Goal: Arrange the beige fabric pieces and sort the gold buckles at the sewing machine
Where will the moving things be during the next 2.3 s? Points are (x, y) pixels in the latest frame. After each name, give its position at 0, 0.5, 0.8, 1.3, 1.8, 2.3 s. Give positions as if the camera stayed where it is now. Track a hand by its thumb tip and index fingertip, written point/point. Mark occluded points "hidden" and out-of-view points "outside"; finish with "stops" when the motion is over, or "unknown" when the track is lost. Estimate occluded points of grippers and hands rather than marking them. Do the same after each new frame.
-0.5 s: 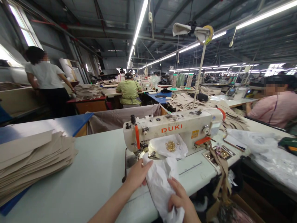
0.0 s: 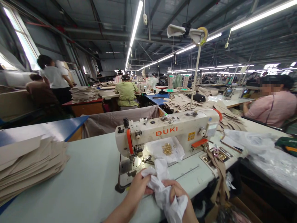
crumpled white wrapping sheet: (163, 189) (171, 185) (176, 165) (176, 151) (172, 148) (171, 147)
left hand: (152, 176)/(154, 173) (157, 170)/(158, 169) (161, 155)/(162, 152) (161, 145)/(160, 143) (158, 147)/(156, 145) (157, 156)/(155, 145)
right hand: (167, 199)/(168, 206) (173, 186)/(178, 192) (174, 168)/(182, 173) (177, 146)/(182, 149) (180, 141)/(177, 141) (181, 138)/(177, 135)

